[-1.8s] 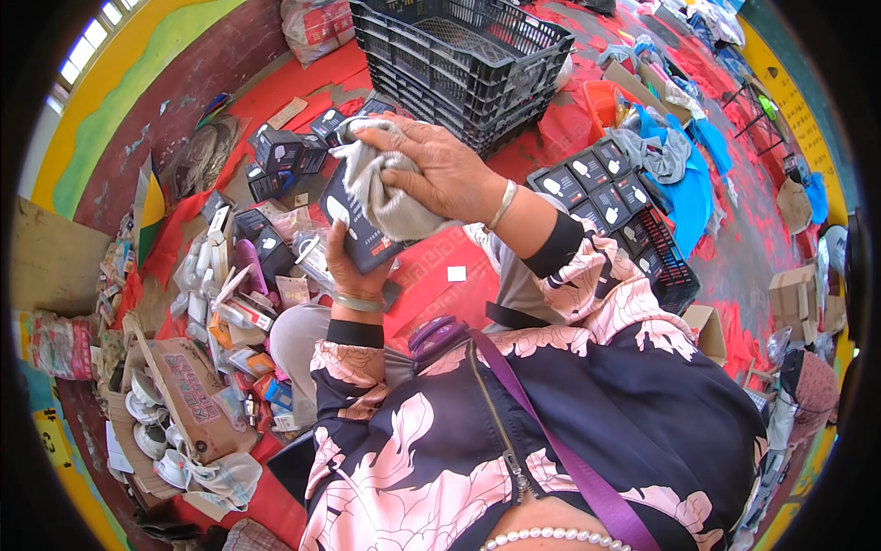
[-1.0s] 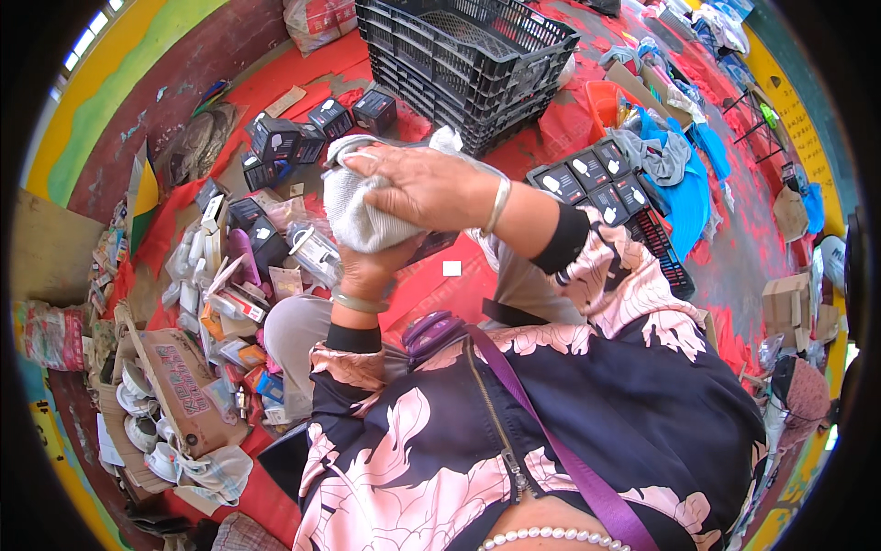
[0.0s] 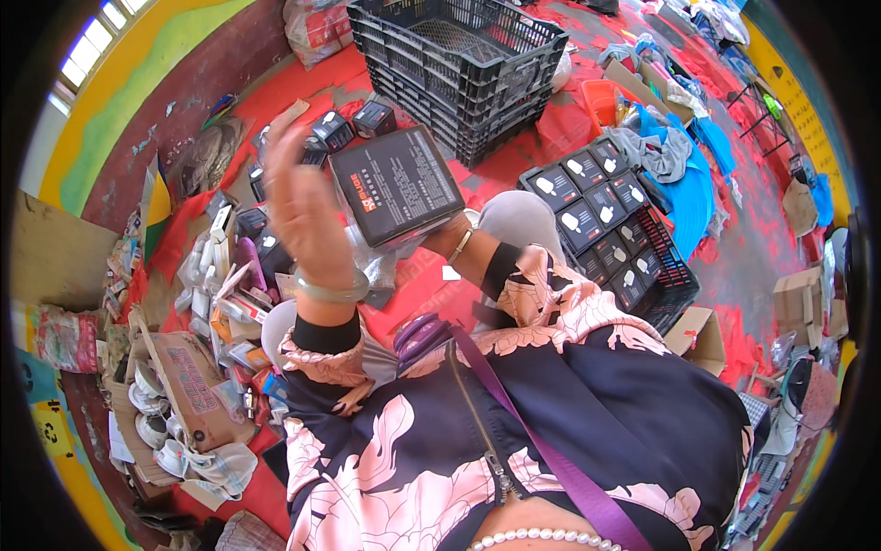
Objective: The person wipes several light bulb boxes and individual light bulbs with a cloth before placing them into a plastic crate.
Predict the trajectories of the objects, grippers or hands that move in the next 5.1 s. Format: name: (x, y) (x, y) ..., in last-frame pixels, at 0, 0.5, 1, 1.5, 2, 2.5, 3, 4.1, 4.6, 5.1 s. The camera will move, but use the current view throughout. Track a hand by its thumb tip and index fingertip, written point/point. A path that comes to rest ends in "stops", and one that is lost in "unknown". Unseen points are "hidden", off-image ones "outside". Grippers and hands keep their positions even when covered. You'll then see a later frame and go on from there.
grey-white cloth: (374, 255) (425, 172) (358, 209) (341, 140) (372, 176) (351, 197) (430, 190) (426, 250) (469, 258) (378, 206)
black light bulb box: (398, 186) (390, 215) (361, 225) (367, 215) (370, 225) (346, 219) (312, 216) (349, 212) (460, 174) (658, 203)
left hand: (340, 172)/(305, 125) (337, 214)/(359, 201) (340, 225)/(339, 210) (367, 224)/(321, 198) (364, 227)/(312, 201) (312, 231)/(326, 217) (265, 249)/(290, 207) (302, 232)/(336, 198) (393, 200)/(422, 170) (298, 199)/(334, 181)
right hand: (414, 169)/(383, 174) (437, 166)/(422, 173) (368, 240)/(349, 206) (364, 153)/(363, 129) (372, 169)/(369, 162) (343, 250)/(323, 227) (444, 188)/(425, 172) (410, 200)/(403, 178) (496, 201)/(521, 141) (674, 213)/(681, 214)

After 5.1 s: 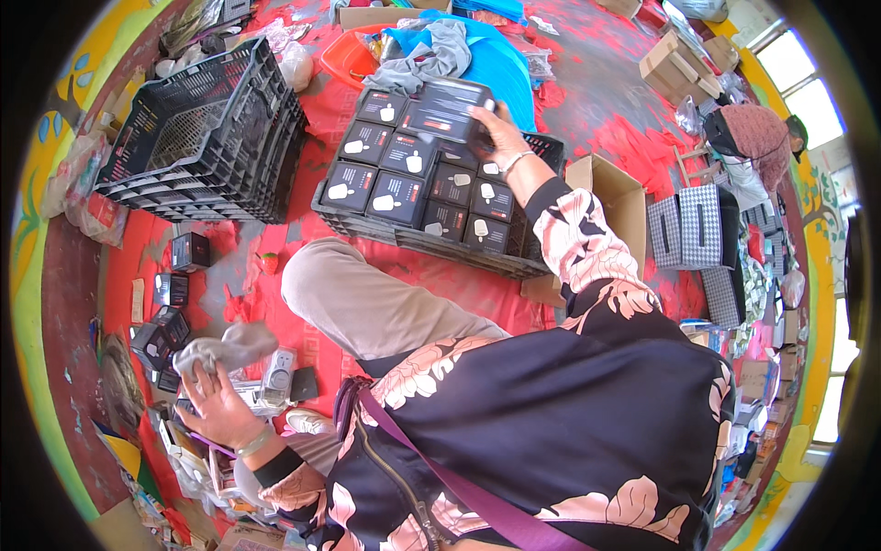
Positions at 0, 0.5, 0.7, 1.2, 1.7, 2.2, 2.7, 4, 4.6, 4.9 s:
grey-white cloth: (227, 350) (262, 379) (260, 382) (239, 367) (202, 329) (198, 326) (191, 308) (159, 394) (147, 372) (162, 401)
black light bulb box: (447, 117) (471, 140) (473, 135) stops
black light bulb box: (154, 344) (154, 344) (154, 344) (154, 344) (154, 344) (150, 350) (158, 350) (192, 410) (198, 384) (198, 414)
left hand: (178, 404)/(186, 363) (214, 424)/(226, 400) (217, 419)/(228, 396) (206, 409)/(214, 379) (156, 360)/(174, 338) (147, 362)/(160, 371) (152, 349)/(162, 379) (183, 417)/(172, 400) (184, 407)/(180, 403) (182, 438)/(181, 415)
right hand: (471, 112)/(487, 101) (466, 138)/(509, 132) (466, 132)/(501, 127) (368, 127)/(371, 109) (209, 342)/(186, 323) (205, 340)/(193, 316) (188, 313)/(193, 292) (179, 419)/(154, 412) (164, 381)/(146, 371) (198, 404)/(183, 412)

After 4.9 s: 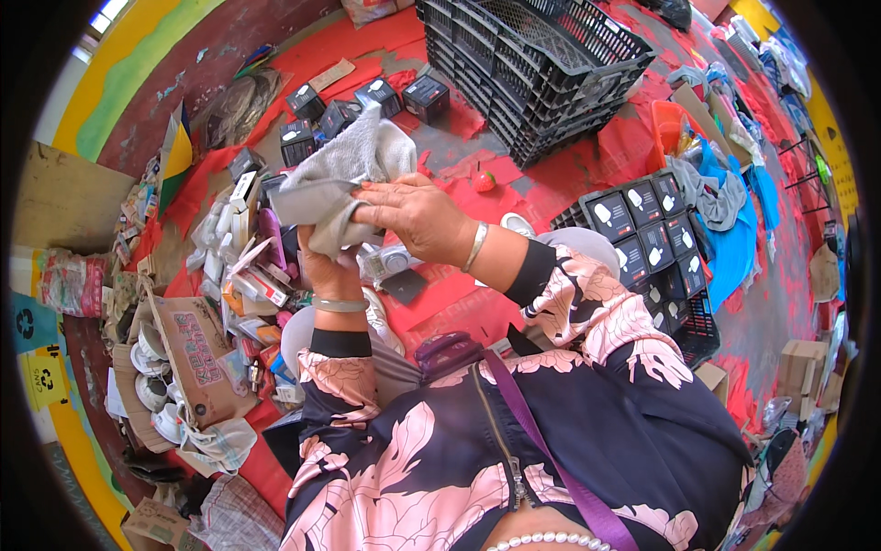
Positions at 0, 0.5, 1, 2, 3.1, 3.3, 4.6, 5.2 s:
grey-white cloth: (344, 179) (465, 145) (368, 162) (431, 156) (447, 114) (378, 171) (510, 127) (342, 196)
black light bulb box: (337, 220) (315, 186) (320, 170) (355, 170) (323, 192) (333, 195) (334, 199) (342, 233)
left hand: (300, 221)/(318, 202) (264, 227)/(296, 200) (290, 221)/(329, 182) (299, 216)/(341, 183) (255, 237)/(277, 192) (280, 227)/(314, 186) (268, 238)/(292, 197) (300, 226)/(337, 196)
right hand: (379, 224)/(356, 213) (488, 108)/(477, 99) (350, 211)/(335, 169) (443, 109)/(432, 107) (497, 80)/(467, 69) (411, 172)/(382, 143) (516, 94)/(513, 88) (361, 240)/(337, 187)

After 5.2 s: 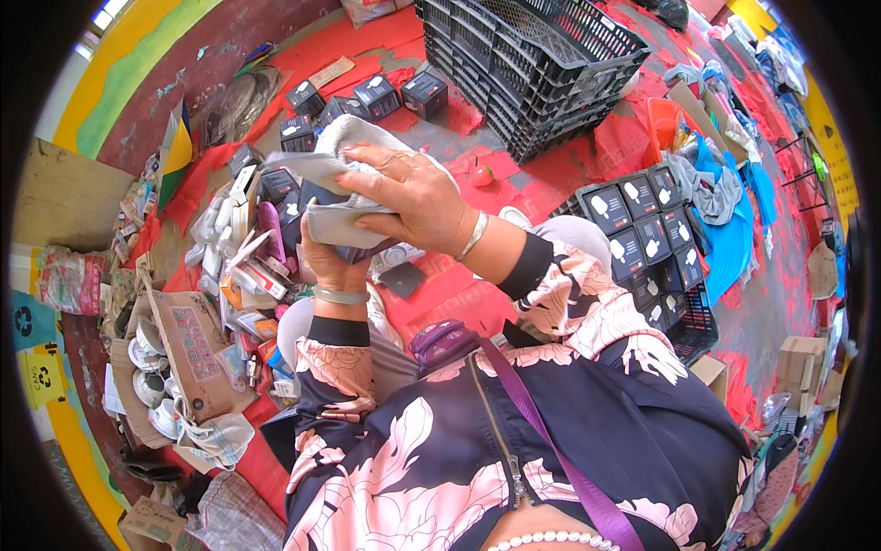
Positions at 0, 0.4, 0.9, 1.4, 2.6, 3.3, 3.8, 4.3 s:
grey-white cloth: (347, 179) (404, 137) (441, 121) (419, 130) (393, 128) (395, 142) (368, 154) (440, 146)
black light bulb box: (344, 220) (336, 190) (381, 173) (379, 188) (325, 182) (400, 208) (425, 231) (358, 201)
left hand: (304, 212)/(340, 184) (281, 213)/(315, 174) (305, 195)/(335, 171) (329, 192)/(364, 180) (277, 216)/(313, 174) (417, 242)/(344, 172) (413, 254)/(367, 178) (330, 243)/(308, 179)
right hand: (364, 222)/(342, 170) (428, 145)/(428, 134) (440, 117)/(395, 123) (410, 153)/(394, 148) (408, 175)/(413, 153) (416, 164)/(403, 161) (406, 171)/(390, 162) (451, 119)/(428, 130)

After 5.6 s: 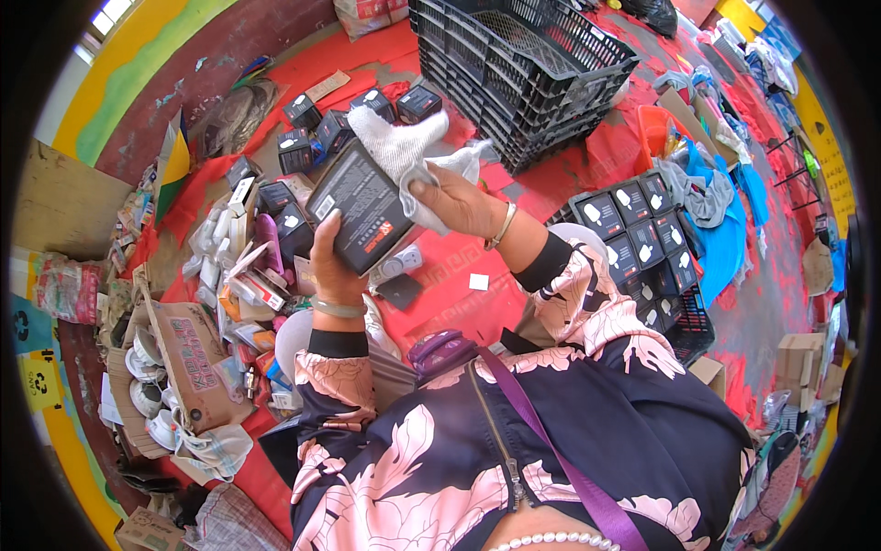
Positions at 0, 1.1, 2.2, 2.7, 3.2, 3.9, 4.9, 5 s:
grey-white cloth: (413, 154) (389, 162) (372, 168) (441, 144) (378, 183) (485, 223) (582, 319) (602, 315)
black light bulb box: (361, 207) (362, 208) (406, 220) (347, 208) (334, 206) (376, 234) (674, 284) (728, 292)
left hand: (331, 216)/(355, 192) (309, 223)/(349, 190) (423, 246)/(351, 188) (297, 217)/(332, 186) (314, 221)/(346, 192) (304, 236)/(337, 198) (472, 238)/(474, 158) (517, 224)/(530, 166)
right hand: (410, 185)/(385, 167) (415, 144)/(389, 156) (395, 193)/(383, 177) (466, 113)/(447, 115) (376, 252)/(356, 226) (478, 181)/(459, 152) (600, 301)/(602, 190) (670, 284)/(618, 215)

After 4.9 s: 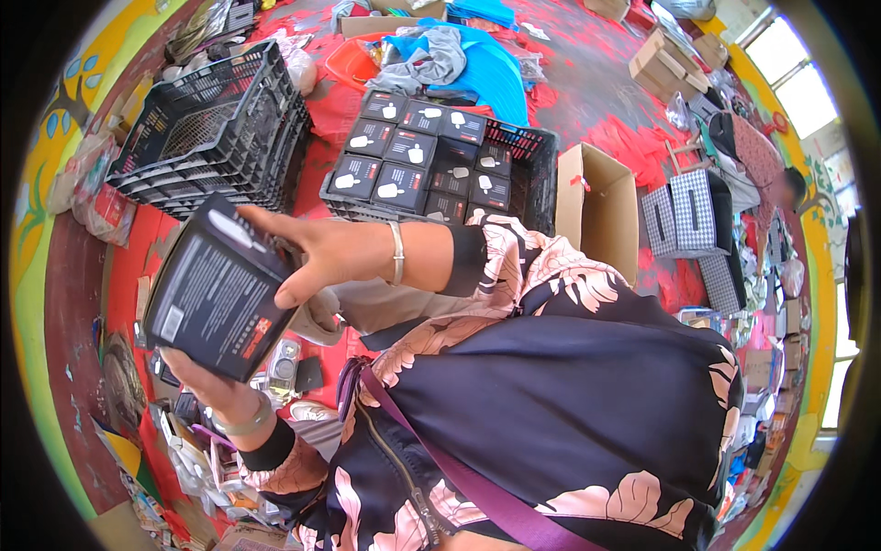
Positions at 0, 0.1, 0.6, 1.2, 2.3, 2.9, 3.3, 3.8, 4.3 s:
grey-white cloth: (317, 314) (319, 297) (285, 283) (230, 373) (227, 301) (210, 312) (204, 284) (200, 289) (220, 241)
black light bulb box: (220, 287) (259, 217) (380, 178) (464, 173) (405, 172) stops
black light bulb box: (167, 368) (167, 368) (167, 368) (167, 368) (167, 368) (167, 368) (161, 364) (168, 364) (189, 323)
left hand: (192, 366)/(169, 311) (202, 327)/(207, 261) (264, 305)/(253, 289) (218, 378)/(213, 372) (212, 315)/(211, 292) (178, 364)/(166, 387) (174, 352)/(152, 373) (182, 358)/(165, 376) (218, 327)/(176, 341)
right hand: (281, 307)/(248, 216) (316, 223)/(270, 217) (435, 165)/(392, 188) (460, 172)/(498, 167) (212, 304)/(192, 283) (197, 301)/(202, 295) (190, 271)/(207, 262) (184, 271)/(200, 266) (208, 196)/(206, 215)

